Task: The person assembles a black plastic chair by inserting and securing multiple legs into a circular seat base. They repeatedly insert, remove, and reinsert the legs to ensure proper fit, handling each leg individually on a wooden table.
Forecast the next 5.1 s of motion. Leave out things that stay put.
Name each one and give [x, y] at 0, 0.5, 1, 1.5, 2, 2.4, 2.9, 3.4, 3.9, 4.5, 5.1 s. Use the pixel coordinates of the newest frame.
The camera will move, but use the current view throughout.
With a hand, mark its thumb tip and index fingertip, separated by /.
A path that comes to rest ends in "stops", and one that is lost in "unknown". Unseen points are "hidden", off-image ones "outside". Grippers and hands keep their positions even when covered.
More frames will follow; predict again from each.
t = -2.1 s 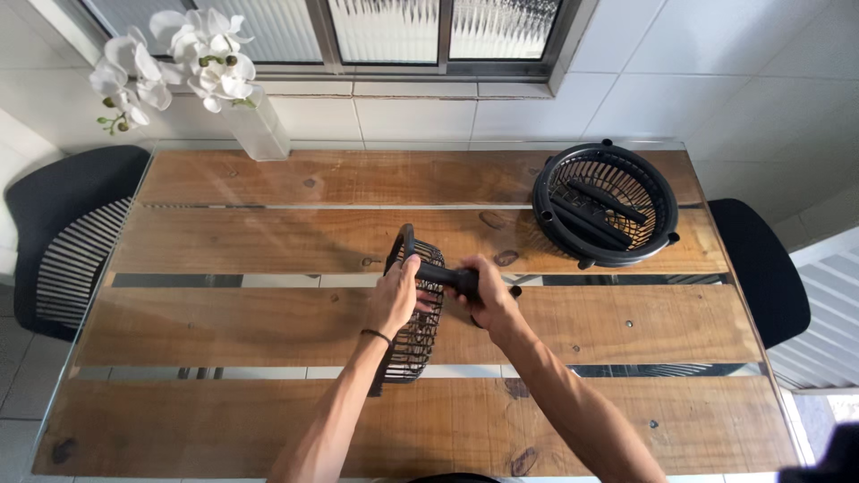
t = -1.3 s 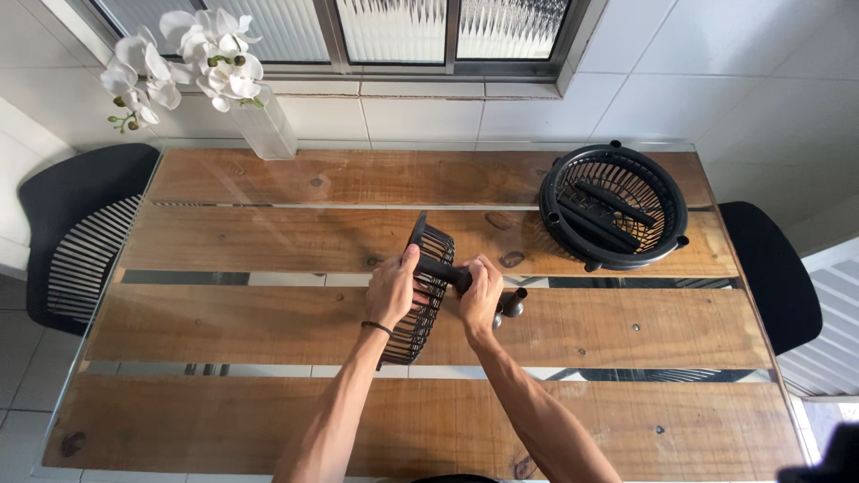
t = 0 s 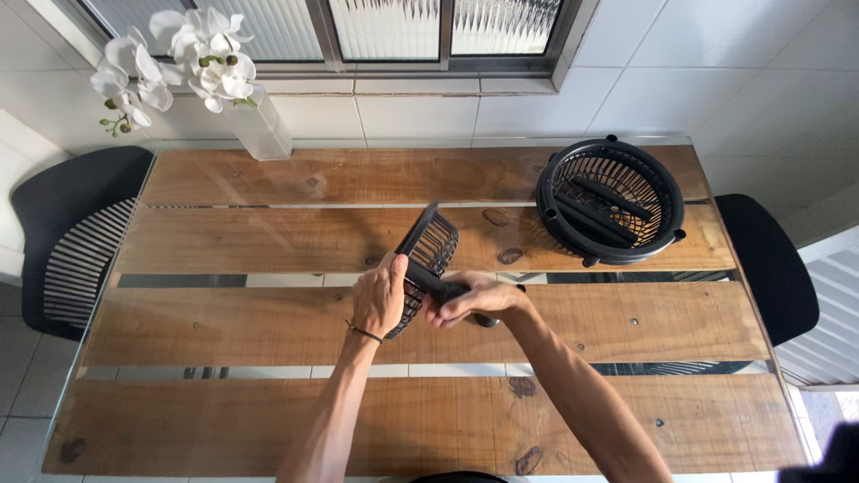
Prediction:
round black plastic basket: [420, 266] [413, 269] [410, 265] [393, 269] [384, 259] [377, 271] [389, 270] stops
short black plastic leg: [438, 284] [432, 268] [438, 279] [459, 275] [508, 275] [535, 314] [510, 326] [507, 321] [481, 323] [393, 290] [408, 291]
short black plastic leg: [487, 321] [487, 321] [487, 321] [487, 321] [487, 321] [487, 321] [487, 321] [492, 310] [462, 307] [374, 282] [381, 289]
short black plastic leg: [518, 288] [518, 288] [518, 288] [518, 288] [518, 288] [518, 288] [518, 288] [502, 287] [474, 282] [385, 266] [387, 261]
left hand: [400, 254]/[399, 272] [396, 237]/[394, 247] [406, 246]/[405, 258] [382, 226]/[389, 256] [425, 265]/[413, 280] [426, 325]/[408, 320] [466, 327]/[452, 283] [490, 326]/[486, 298] [467, 317]/[467, 292] [379, 286]/[374, 269] [341, 289]/[313, 278]
right hand: [447, 314]/[432, 303] [431, 299]/[439, 273] [440, 314]/[434, 298] [461, 289]/[467, 268] [505, 284]/[515, 275] [533, 317]/[545, 303] [504, 338]/[520, 309] [497, 327]/[502, 293] [480, 317]/[477, 289] [389, 282]/[380, 264] [453, 286]/[469, 266]

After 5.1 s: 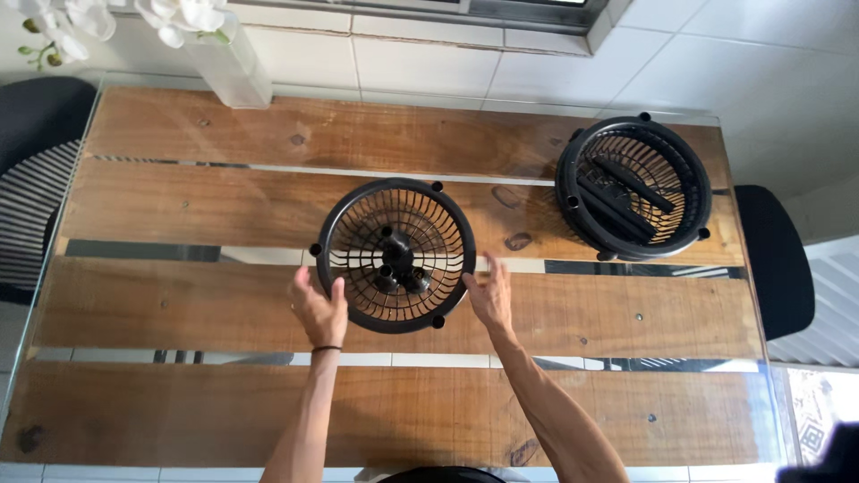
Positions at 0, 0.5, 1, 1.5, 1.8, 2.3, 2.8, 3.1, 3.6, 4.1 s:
round black plastic basket: [396, 255] [450, 250] [661, 176] [645, 187] stops
short black plastic leg: [416, 280] [468, 279] [669, 219] [661, 212] stops
short black plastic leg: [387, 279] [438, 272] [643, 210] [638, 198] stops
short black plastic leg: [395, 247] [451, 237] [663, 164] [654, 168] stops
left hand: [341, 277]/[309, 265] [383, 278]/[370, 255] [579, 183]/[563, 155] [583, 189]/[575, 167] [576, 191]/[560, 175] [510, 388]/[520, 321] [504, 373]/[516, 320] [592, 276]/[593, 233] [621, 258]/[616, 210] [614, 248]/[614, 201]
right hand: [467, 278]/[485, 256] [527, 288]/[524, 274] [735, 244]/[746, 223] [708, 233]/[715, 217] [704, 233]/[718, 224] [566, 400]/[582, 349] [574, 386]/[599, 345] [634, 308]/[679, 276] [647, 277]/[688, 251] [644, 266]/[680, 240]

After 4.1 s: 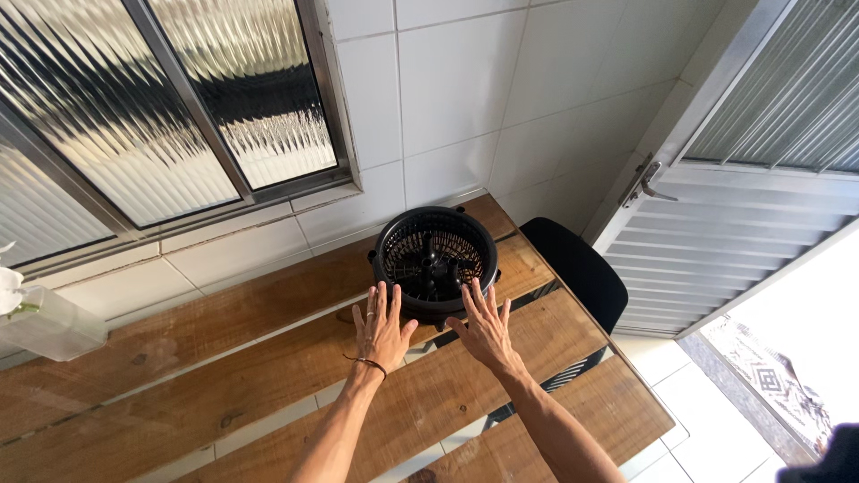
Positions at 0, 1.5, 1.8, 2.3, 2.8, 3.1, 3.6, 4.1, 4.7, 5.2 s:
round black plastic basket: [435, 259] [434, 254] [425, 245] [326, 291] [266, 419] [266, 440] [264, 450] stops
short black plastic leg: [455, 275] [455, 275] [446, 262] [355, 307] [292, 432] [289, 456] [278, 466] [278, 463] [364, 425] [416, 421]
short black plastic leg: [431, 276] [431, 276] [420, 264] [324, 320] [258, 455] [251, 479] hidden hidden [353, 424] [406, 422]
short black plastic leg: [428, 251] [428, 251] [418, 236] [314, 284] [251, 412] [251, 431] [249, 439] [262, 439] [352, 393] [405, 393]
left hand: [416, 321]/[396, 286] [405, 309]/[413, 294] [396, 306]/[406, 287] [309, 375]/[314, 354] outside outside outside/[223, 419] [273, 473]/[269, 432] [365, 431]/[366, 392] [400, 428]/[410, 390]
right hand: [447, 322]/[465, 289] [458, 306]/[452, 291] [455, 297]/[447, 282] [378, 351]/[362, 334] [312, 480]/[299, 463] outside [282, 477]/[274, 415] [282, 471]/[265, 427] [376, 432]/[374, 390] [428, 429]/[420, 392]

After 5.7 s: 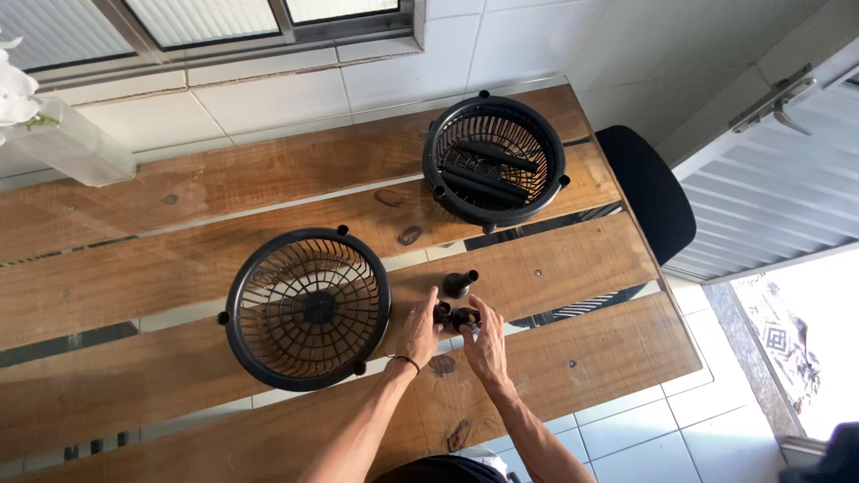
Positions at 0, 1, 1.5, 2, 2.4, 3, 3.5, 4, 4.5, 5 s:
round black plastic basket: [307, 309] [321, 291] [311, 275] [303, 288] [317, 291] [322, 289] [296, 308] [278, 297] [277, 295] [310, 299]
short black plastic leg: [464, 321] [453, 353] stops
short black plastic leg: [442, 315] [425, 329] [425, 329] [425, 329] [434, 316] [409, 317] [355, 307] [344, 302] [341, 310] [330, 327]
left hand: [436, 326]/[432, 287] [298, 310]/[293, 297] [239, 318]/[244, 304] [247, 329]/[253, 314] [279, 314]/[280, 303] [294, 294]/[271, 263] [272, 311]/[245, 274] [244, 335]/[218, 295] [244, 334]/[215, 287] [275, 327]/[251, 277]
right hand: [463, 329]/[473, 297] [407, 361]/[408, 348] [284, 405]/[277, 338] [346, 376]/[339, 345] [439, 318]/[446, 293] [420, 280]/[415, 256] [365, 293]/[337, 269] [347, 326]/[340, 296] [342, 323]/[334, 277] [331, 337]/[317, 301]

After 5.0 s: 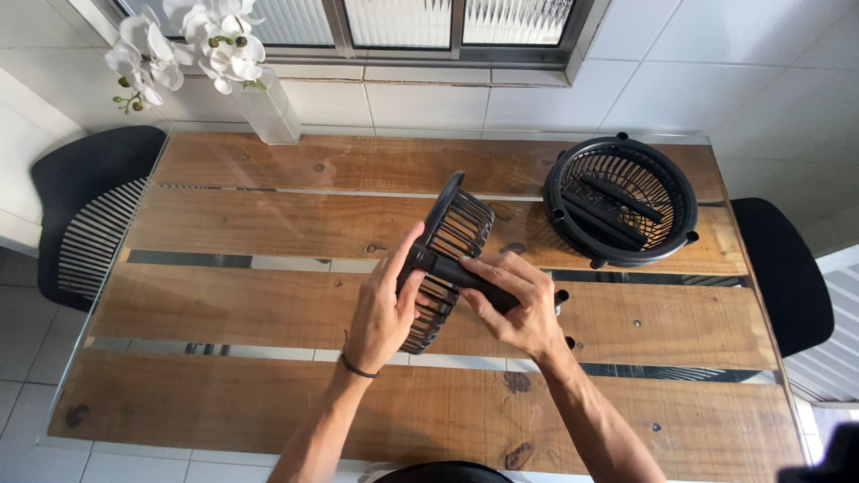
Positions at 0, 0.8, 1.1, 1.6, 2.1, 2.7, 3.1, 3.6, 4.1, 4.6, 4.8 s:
round black plastic basket: [443, 263] [438, 265] [430, 280] [441, 272] [453, 259] [446, 251] [447, 239] [448, 248] [440, 254] [445, 255] [431, 265]
short black plastic leg: [472, 282] [460, 280] [451, 295] [478, 306] [479, 309] [474, 309] [479, 305] [473, 308] [463, 314] [472, 345] [460, 353]
left hand: [422, 272]/[415, 226] [428, 227]/[452, 262] [446, 244]/[459, 264] [457, 255]/[466, 263] [452, 260]/[465, 264] [438, 267]/[458, 265] [442, 267]/[458, 261] [442, 272]/[456, 266] [429, 283]/[448, 275] [449, 329]/[457, 313] [443, 317]/[435, 264]
right hand: [465, 294]/[466, 257] [462, 293]/[461, 270] [460, 312]/[457, 288] [503, 307]/[474, 295] [494, 313]/[503, 311] [508, 281]/[492, 298] [511, 274]/[503, 288] [508, 290]/[510, 307] [494, 297]/[489, 306] [458, 291]/[474, 242] [450, 325]/[461, 273]

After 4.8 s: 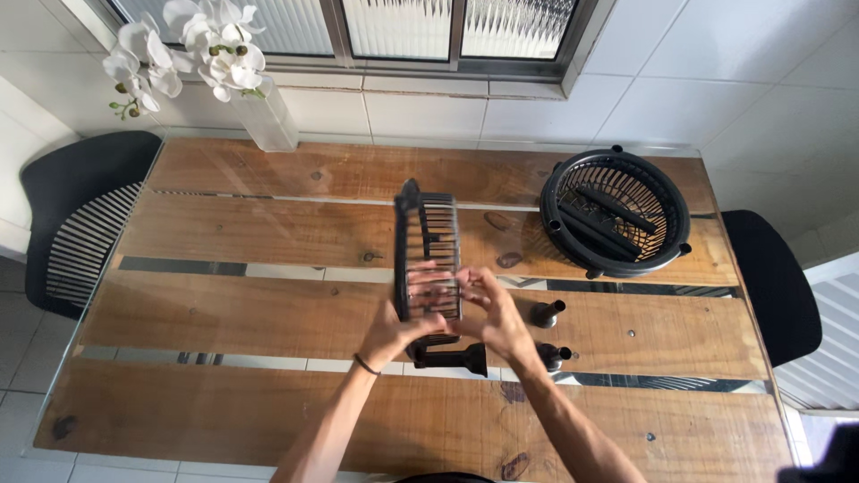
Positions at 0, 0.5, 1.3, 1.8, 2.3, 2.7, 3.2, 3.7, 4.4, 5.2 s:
round black plastic basket: [428, 271] [437, 284] [468, 299] [475, 300] [437, 292] [402, 291] [403, 298] [400, 300] [407, 272] [405, 298]
short black plastic leg: [456, 358] [456, 355] [463, 373] [466, 375] [438, 364] [406, 364] [404, 369] [407, 373] [423, 335] [425, 366]
short black plastic leg: [546, 313] [546, 313] [546, 313] [562, 294] [528, 298] [426, 291] [415, 302] [420, 308] [402, 312] [384, 319]
left hand: [440, 322]/[433, 270] [412, 259]/[439, 264] [499, 290]/[491, 296] [514, 288]/[504, 299] [438, 281]/[442, 282] [378, 277]/[400, 282] [381, 285]/[409, 300] [394, 286]/[405, 284] [399, 270]/[403, 274] [402, 262]/[420, 269]
right hand: [446, 330]/[458, 279] [447, 357]/[460, 316] [552, 318]/[569, 293] [558, 300]/[567, 293] [560, 279]/[536, 278] [464, 295]/[451, 266] [447, 298]/[439, 289] [465, 277]/[453, 294] [462, 292]/[451, 310] [444, 334]/[439, 331]

